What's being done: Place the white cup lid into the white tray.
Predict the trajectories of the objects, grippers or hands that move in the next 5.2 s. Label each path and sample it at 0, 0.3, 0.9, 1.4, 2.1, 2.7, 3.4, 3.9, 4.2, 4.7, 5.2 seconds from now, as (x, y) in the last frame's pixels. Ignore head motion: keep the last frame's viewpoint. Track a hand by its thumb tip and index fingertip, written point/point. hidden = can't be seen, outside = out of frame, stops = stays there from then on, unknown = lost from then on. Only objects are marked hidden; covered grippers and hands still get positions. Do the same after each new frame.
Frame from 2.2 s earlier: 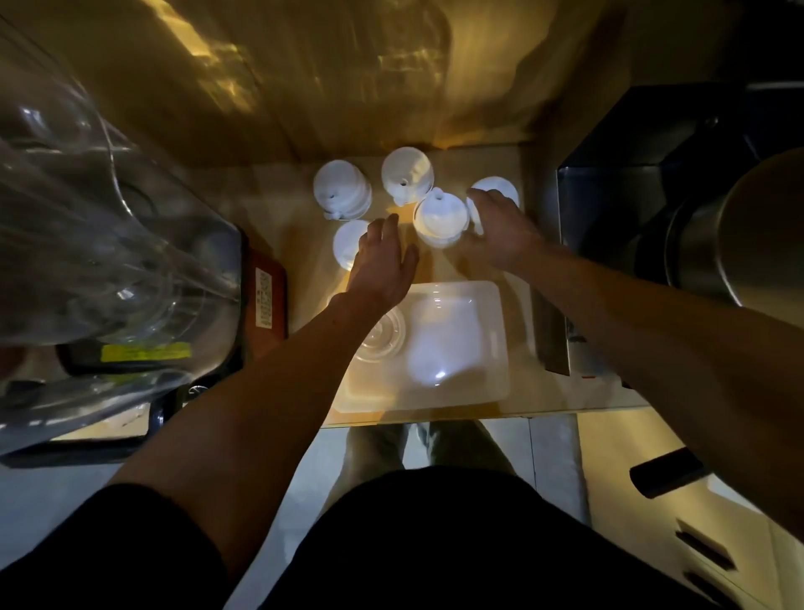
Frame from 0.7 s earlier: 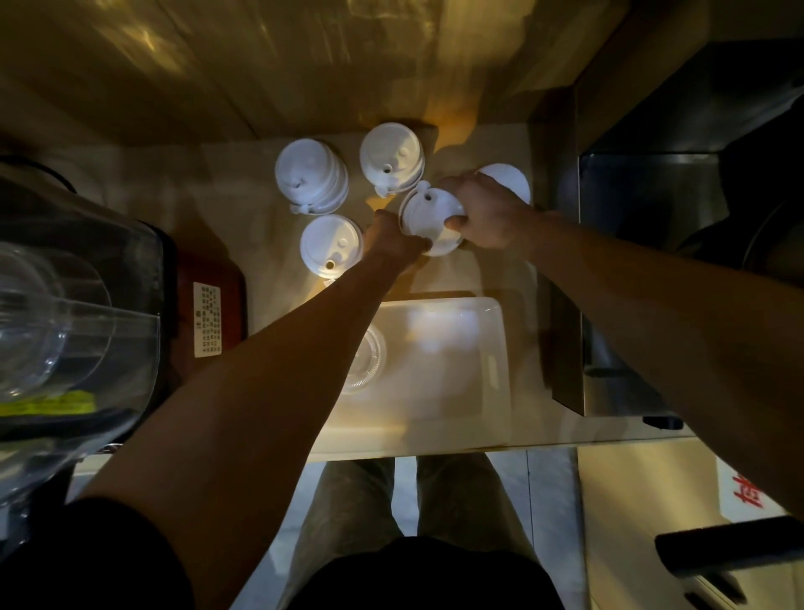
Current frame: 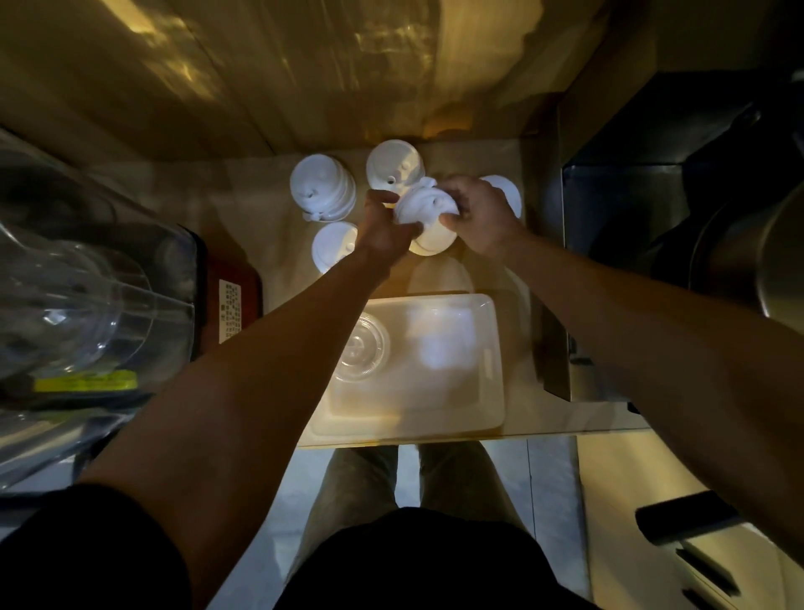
stack of white cup lids: (427, 219) (426, 223) (426, 263) (413, 306) (421, 338) (425, 335) (436, 340) stops
left hand: (422, 231)/(398, 206) (419, 234)/(401, 210) (418, 274)/(402, 249) (386, 317)/(382, 292) (396, 323)/(394, 299) (396, 354)/(389, 340) (411, 374)/(398, 342) (427, 387)/(419, 339) (430, 387)/(421, 341) (429, 377)/(417, 341) (426, 377)/(422, 348)
right hand: (440, 214)/(440, 187) (450, 214)/(450, 198) (461, 269)/(462, 250) (442, 317)/(451, 294) (434, 330)/(441, 312) (441, 334)/(452, 330) (459, 350)/(471, 330) (456, 361)/(463, 331) (456, 360)/(456, 332) stops

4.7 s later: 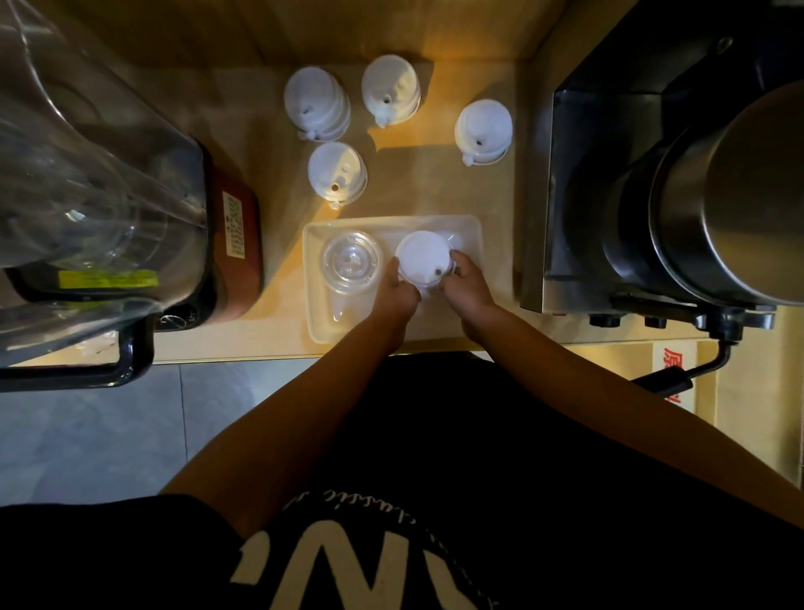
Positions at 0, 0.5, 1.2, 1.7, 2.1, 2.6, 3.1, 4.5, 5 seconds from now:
stack of white cup lids: (337, 172) (337, 172) (337, 172) (337, 172) (337, 172) (337, 172) (336, 171) (374, 152) (450, 129)
left hand: (419, 292)/(408, 262) (417, 289)/(413, 266) (405, 276)/(402, 264) (349, 240)/(354, 225) (313, 204)/(297, 187) (324, 188)/(299, 169) (309, 174)/(299, 161) (363, 160)/(346, 145) (431, 127)/(422, 118)
right hand: (438, 278)/(441, 252) (442, 274)/(444, 250) (454, 265)/(448, 245) (415, 215)/(408, 194) (380, 195)/(383, 166) (364, 176)/(373, 151) (354, 166)/(363, 146) (392, 156)/(396, 140) (468, 135)/(476, 120)

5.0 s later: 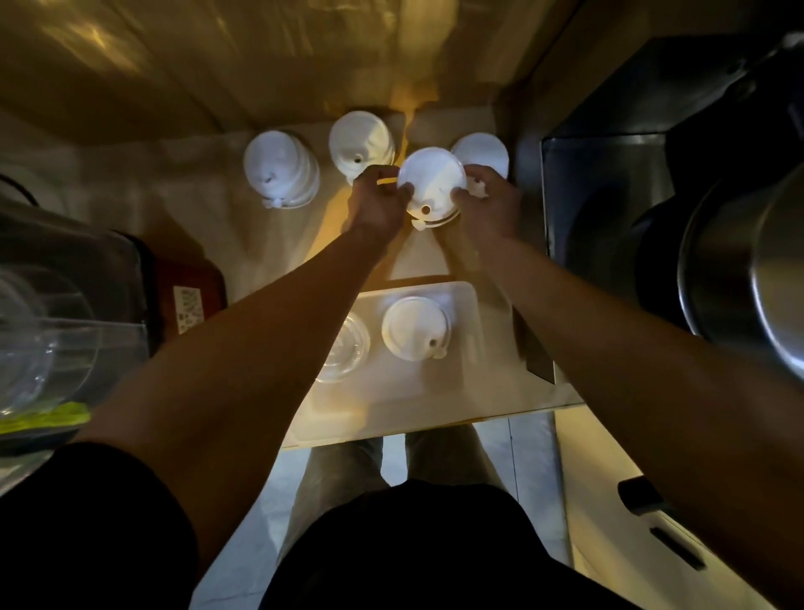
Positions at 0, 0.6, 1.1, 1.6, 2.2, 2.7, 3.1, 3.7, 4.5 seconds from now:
stack of white cup lids: (431, 185) (462, 152) (459, 163) (448, 182) (455, 173) (435, 295) (418, 339) (420, 338) (418, 327)
stack of white cup lids: (482, 157) (482, 157) (460, 189) (438, 219) (445, 213) (431, 310) (418, 353) (421, 353) hidden
left hand: (410, 185)/(400, 175) (443, 152)/(430, 139) (449, 156)/(428, 151) (432, 175)/(420, 177) (438, 176)/(420, 160) (414, 307)/(406, 296) (394, 347)/(380, 327) (400, 378)/(400, 336) (397, 368)/(386, 323)
right hand: (452, 191)/(459, 173) (471, 178)/(493, 148) (470, 186)/(485, 162) (464, 194)/(468, 178) (471, 190)/(484, 161) (454, 310)/(468, 282) (437, 354)/(450, 330) (457, 354)/(447, 331) (442, 356)/(444, 310)

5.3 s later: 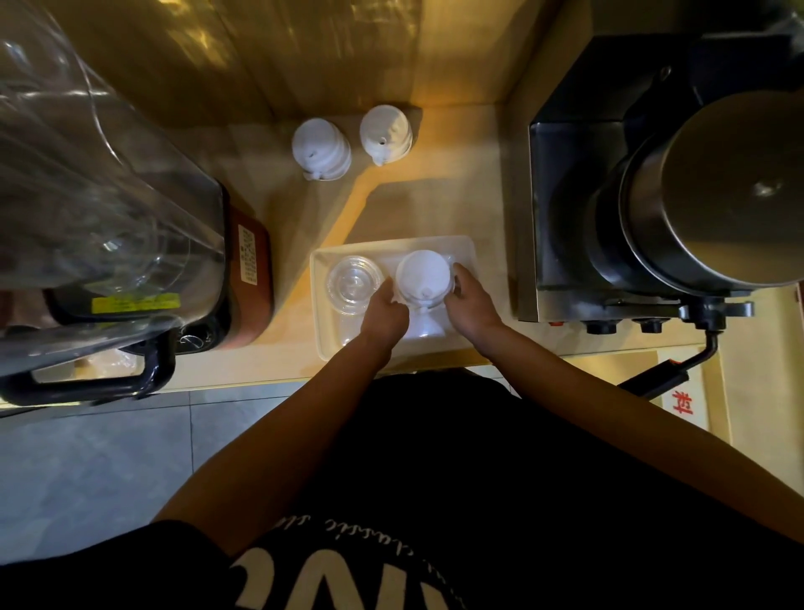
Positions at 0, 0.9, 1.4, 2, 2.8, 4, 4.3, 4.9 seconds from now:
stack of white cup lids: (386, 133) (386, 133) (386, 133) (386, 133) (385, 132) (400, 140) (397, 170) (375, 272)
left hand: (403, 310)/(396, 282) (373, 274)/(374, 260) (353, 227)/(351, 213) (362, 170)/(352, 159) (371, 141)/(354, 127) (375, 143)/(375, 139) (369, 179)/(367, 161) (352, 279)/(350, 257)
right hand: (448, 292)/(443, 269) (441, 272)/(442, 242) (416, 224)/(416, 193) (411, 160)/(419, 135) (406, 141)/(413, 126) (417, 141)/(423, 138) (417, 171)/(421, 162) (397, 285)/(406, 271)

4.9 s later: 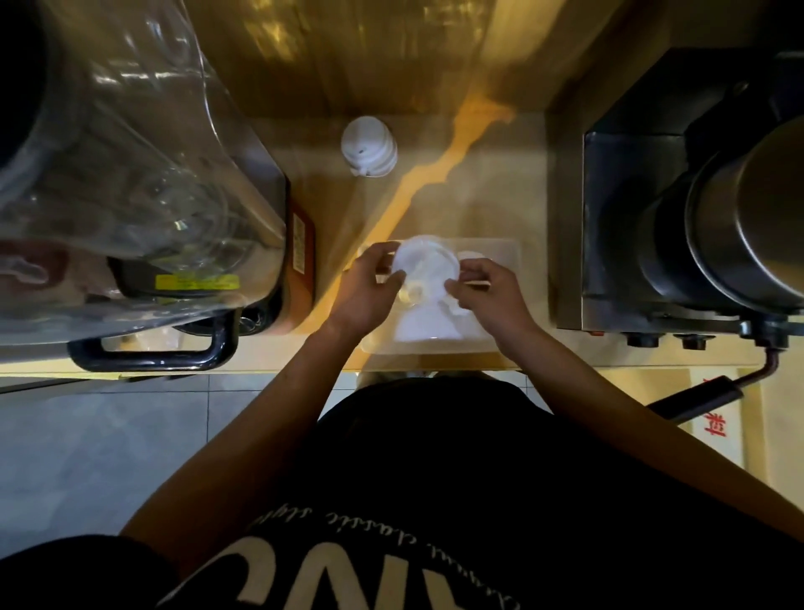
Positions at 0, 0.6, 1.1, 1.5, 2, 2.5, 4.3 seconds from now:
stack of white cup lids: (425, 268) (406, 317) (403, 324) stops
left hand: (403, 273)/(402, 251) (382, 326)/(382, 295) (381, 332)/(384, 306) (379, 329)/(383, 300) (378, 324)/(383, 296) (379, 321)/(382, 296) (344, 143)/(325, 142)
right hand: (445, 283)/(453, 269) (423, 329)/(433, 315) (418, 337)/(427, 321) (415, 336)/(420, 320) (418, 335)/(421, 315) (434, 325)/(430, 309) (392, 131)/(400, 138)

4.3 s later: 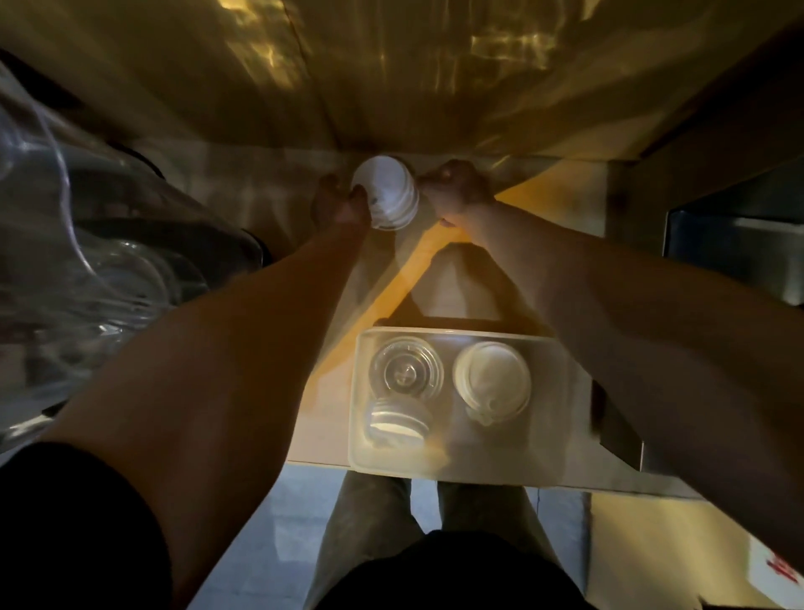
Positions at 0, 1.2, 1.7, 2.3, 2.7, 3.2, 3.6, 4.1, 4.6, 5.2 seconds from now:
stack of white cup lids: (384, 192) (410, 216) (442, 307) (406, 423) (398, 449) (396, 450) (403, 453) (405, 457) (408, 451) (409, 447)
left hand: (354, 188)/(333, 183) (411, 237)/(381, 219) (425, 308)/(411, 278) (384, 414)/(381, 370) (377, 441)/(373, 394) (375, 440)/(377, 390) (382, 444)/(381, 393) (386, 453)/(381, 388) (384, 449)/(388, 387) (376, 447)/(391, 387)
right hand: (415, 178)/(423, 186) (417, 220)/(435, 206) (456, 317)/(481, 294) (429, 421)/(448, 392) (420, 451)/(432, 419) (410, 450)/(423, 434) (412, 454)/(432, 439) (417, 448)/(431, 433) (419, 445)/(430, 425) (429, 456)/(427, 411)

